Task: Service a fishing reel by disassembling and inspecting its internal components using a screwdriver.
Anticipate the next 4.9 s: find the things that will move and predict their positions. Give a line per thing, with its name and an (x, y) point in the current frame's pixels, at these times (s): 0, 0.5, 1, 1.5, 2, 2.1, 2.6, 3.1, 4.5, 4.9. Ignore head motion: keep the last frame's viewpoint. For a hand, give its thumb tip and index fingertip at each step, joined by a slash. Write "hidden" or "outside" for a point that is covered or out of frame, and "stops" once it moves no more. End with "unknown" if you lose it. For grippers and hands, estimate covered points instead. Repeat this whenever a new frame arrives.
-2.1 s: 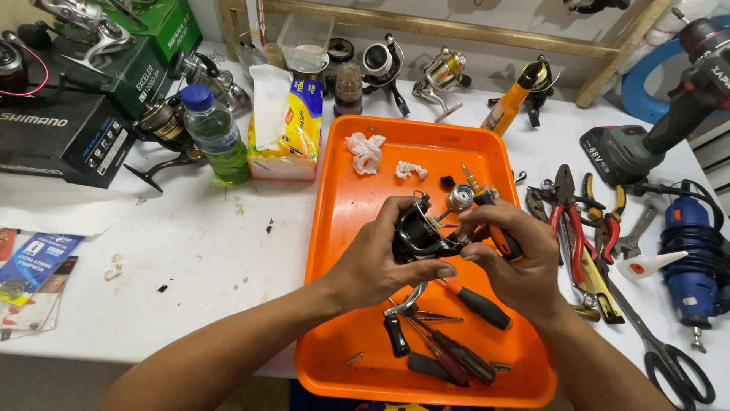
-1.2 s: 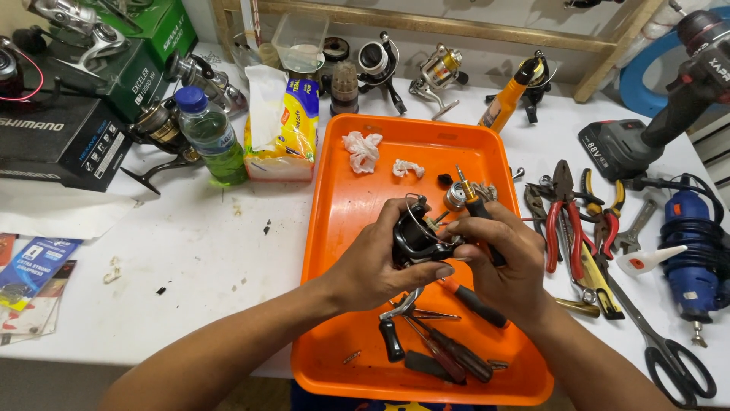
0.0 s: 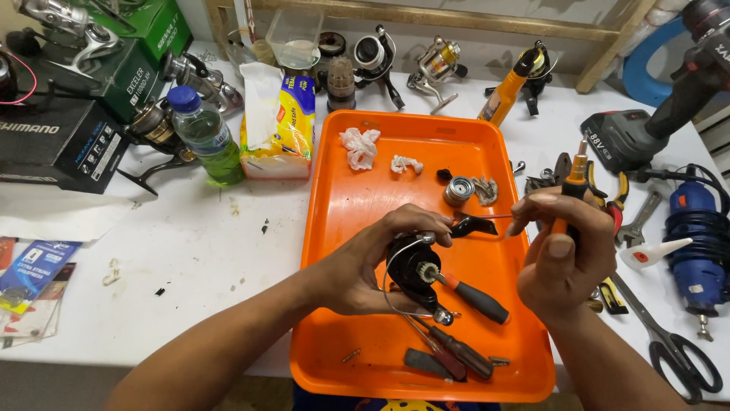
black spinning fishing reel: (415, 264) (415, 272) (415, 249) (405, 230) (399, 230) (398, 231) (394, 232) (392, 243) (407, 264) (408, 267)
small black and yellow screwdriver: (573, 192) (564, 189) (525, 199) (501, 200) (495, 201) (493, 203) (486, 205) (509, 189) (484, 248) (483, 251)
left hand: (425, 310)/(436, 236) (422, 309)/(443, 245) (417, 301)/(437, 208) (381, 240)/(434, 190) (380, 239)/(428, 197) (382, 242)/(425, 197) (392, 272)/(423, 191) (419, 306)/(421, 222) (448, 310)/(433, 224) (448, 294)/(429, 223)
right hand: (565, 241)/(548, 205) (548, 229)/(539, 209) (486, 266)/(498, 211) (469, 236)/(486, 217) (458, 241)/(475, 224) (457, 245)/(473, 225) (451, 244)/(467, 229) (502, 217)/(482, 193) (472, 255)/(472, 237) (473, 254)/(471, 237)

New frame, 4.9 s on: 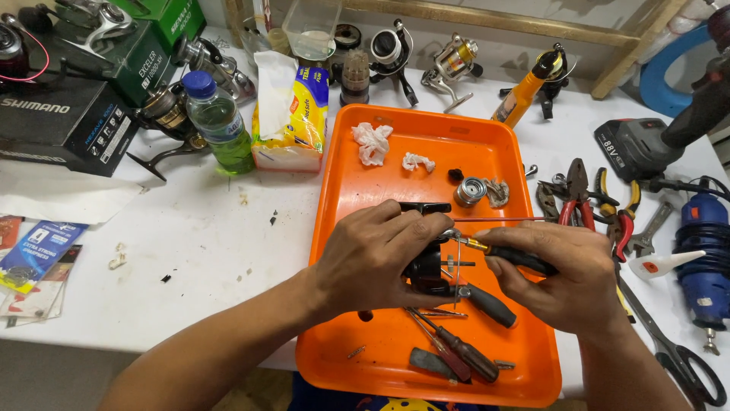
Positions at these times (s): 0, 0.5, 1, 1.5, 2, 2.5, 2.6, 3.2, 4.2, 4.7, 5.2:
small black and yellow screwdriver: (500, 252) (493, 254) (500, 240) (487, 246) (487, 246) (485, 246) (485, 245) (489, 248) (490, 248) (489, 250) (492, 257)
left hand: (462, 295)/(447, 221) (464, 311)/(454, 234) (453, 322)/(457, 236) (461, 318)/(457, 234) (470, 312)/(459, 229) (468, 312)/(461, 228) (468, 310)/(461, 227) (464, 317)/(464, 227) (465, 322)/(464, 231) (462, 324)/(460, 227) (464, 329)/(456, 243)
right hand: (488, 255)/(488, 238) (481, 265)/(474, 244) (485, 247)/(478, 216) (468, 249)/(454, 218) (474, 241)/(451, 213) (474, 245)/(452, 211) (471, 243)/(453, 211) (477, 246)/(452, 213) (476, 243)/(453, 216) (474, 253)/(449, 214) (478, 258)/(443, 221)

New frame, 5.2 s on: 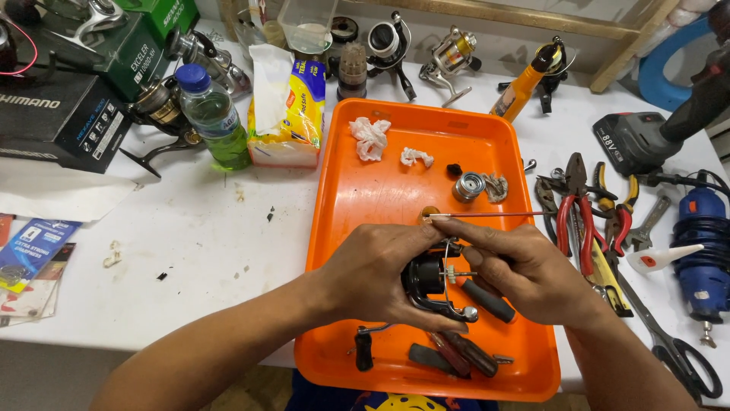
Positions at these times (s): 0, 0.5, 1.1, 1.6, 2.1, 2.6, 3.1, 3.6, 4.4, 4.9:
black spinning fishing reel: (425, 273) (424, 266) (423, 269) (424, 272) (422, 271) (423, 269) (419, 256) (405, 244) (424, 260) (427, 266)
small black and yellow screwdriver: (490, 252) (501, 240) (495, 252) (494, 258) (494, 259) (496, 255) (492, 255) (515, 225) (496, 250) (496, 257)
left hand: (463, 326)/(455, 239) (454, 333)/(459, 222) (453, 333)/(464, 217) (455, 333)/(464, 219) (450, 339)/(464, 219) (451, 331)/(465, 219) (438, 322)/(463, 218) (400, 281)/(437, 219) (430, 329)/(451, 228) (439, 336)/(455, 234)
right hand: (476, 253)/(441, 217) (482, 251)/(478, 228) (469, 256)/(463, 234) (466, 257)/(457, 237) (467, 261)/(458, 241) (465, 255)/(447, 239) (474, 258)/(457, 236) (522, 221)/(511, 233) (471, 249)/(479, 239) (471, 252)/(477, 244)

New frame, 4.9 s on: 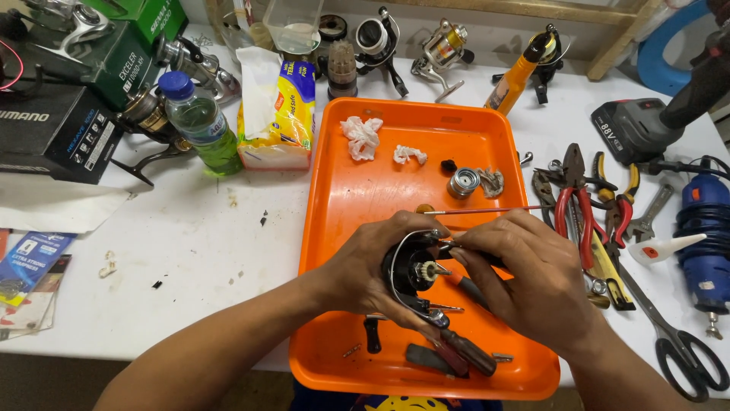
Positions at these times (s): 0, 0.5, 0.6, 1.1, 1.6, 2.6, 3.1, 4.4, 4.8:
black spinning fishing reel: (413, 267) (413, 268) (414, 271) (417, 272) (420, 271) (407, 253) (413, 277) (431, 274) (432, 265)
small black and yellow screwdriver: (482, 256) (485, 257) (485, 257) (486, 257) (482, 258) (489, 225) (490, 226) (487, 256) (517, 255)
left hand: (427, 338)/(441, 233) (429, 341)/(440, 232) (430, 342)/(440, 237) (432, 341)/(446, 238) (439, 337)/(446, 240) (431, 319)/(438, 218) (431, 343)/(443, 246) (461, 309)/(441, 233) (436, 256)/(451, 243)
right hand: (457, 251)/(463, 243) (458, 256)/(467, 247) (456, 253)/(464, 245) (456, 257)/(464, 246) (451, 254)/(460, 246) (469, 211)/(452, 195) (468, 222)/(457, 205) (458, 258)/(462, 234) (483, 258)/(483, 252)

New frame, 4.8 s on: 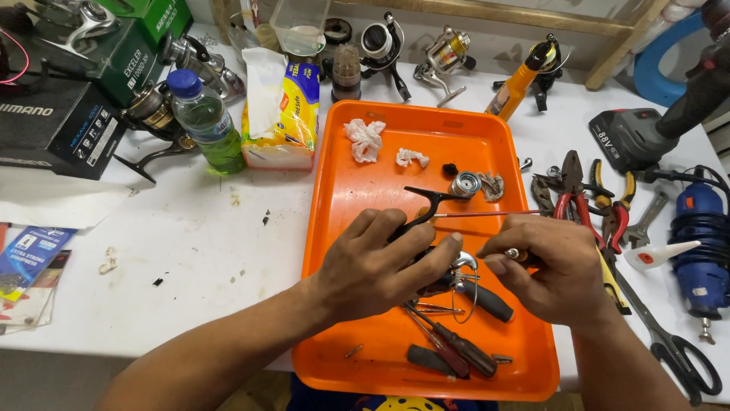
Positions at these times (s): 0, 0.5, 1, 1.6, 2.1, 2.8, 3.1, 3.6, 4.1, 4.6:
black spinning fishing reel: (436, 265) (415, 249) (416, 247) (386, 193) (383, 211) (360, 203) (369, 221) (376, 224) (399, 210) (419, 218)
small black and yellow screwdriver: (519, 256) (492, 266) (486, 267) (552, 198) (497, 217) (474, 235) (476, 238) (483, 248) (483, 253) (483, 259)
left hand: (440, 255)/(455, 243) (435, 242)/(456, 236) (435, 237)/(455, 236) (416, 240)/(402, 158) (351, 197)/(417, 192) (308, 191)/(406, 176) (309, 215)/(413, 203) (315, 213)/(420, 215) (372, 186)/(427, 181) (438, 260)/(436, 190)
right hand: (486, 259)/(486, 253) (485, 283)/(481, 264) (483, 267)/(475, 260) (535, 194)/(534, 189) (480, 209)/(467, 198) (472, 241)/(470, 233) (469, 245)/(466, 241) (471, 253)/(463, 240) (476, 262)/(468, 239) (479, 215)/(468, 179)

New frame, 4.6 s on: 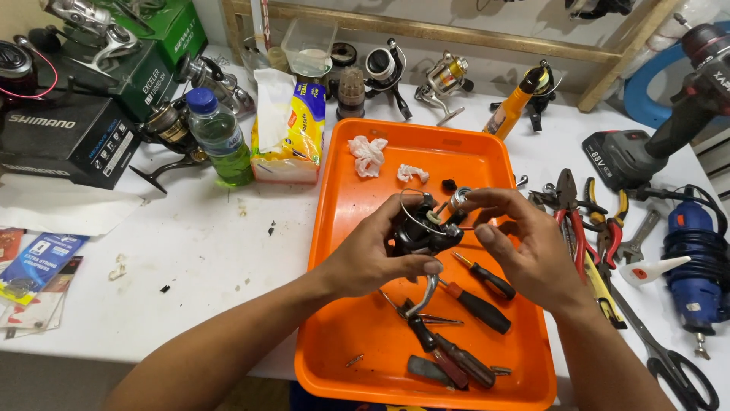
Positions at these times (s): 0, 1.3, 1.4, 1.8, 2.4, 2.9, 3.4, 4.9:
black spinning fishing reel: (420, 231) (425, 252) (426, 251) (415, 238) (416, 238) (407, 232) (387, 210) (345, 183)
long screwdriver with black and orange handle: (461, 295) (461, 295) (461, 295) (461, 295) (461, 295) (461, 295) (461, 295) (451, 238)
left hand: (438, 271)/(436, 205) (449, 280)/(439, 226) (449, 276)/(439, 224) (436, 259)/(426, 212) (418, 226)/(429, 209) (408, 208)/(416, 202) (385, 184)/(391, 183) (368, 173)/(350, 167)
right hand: (476, 229)/(466, 195) (453, 266)/(426, 207) (454, 273)/(429, 211) (461, 267)/(445, 185) (457, 222)/(446, 202) (457, 215)/(454, 185) (475, 206)/(476, 215) (466, 260)/(466, 234)

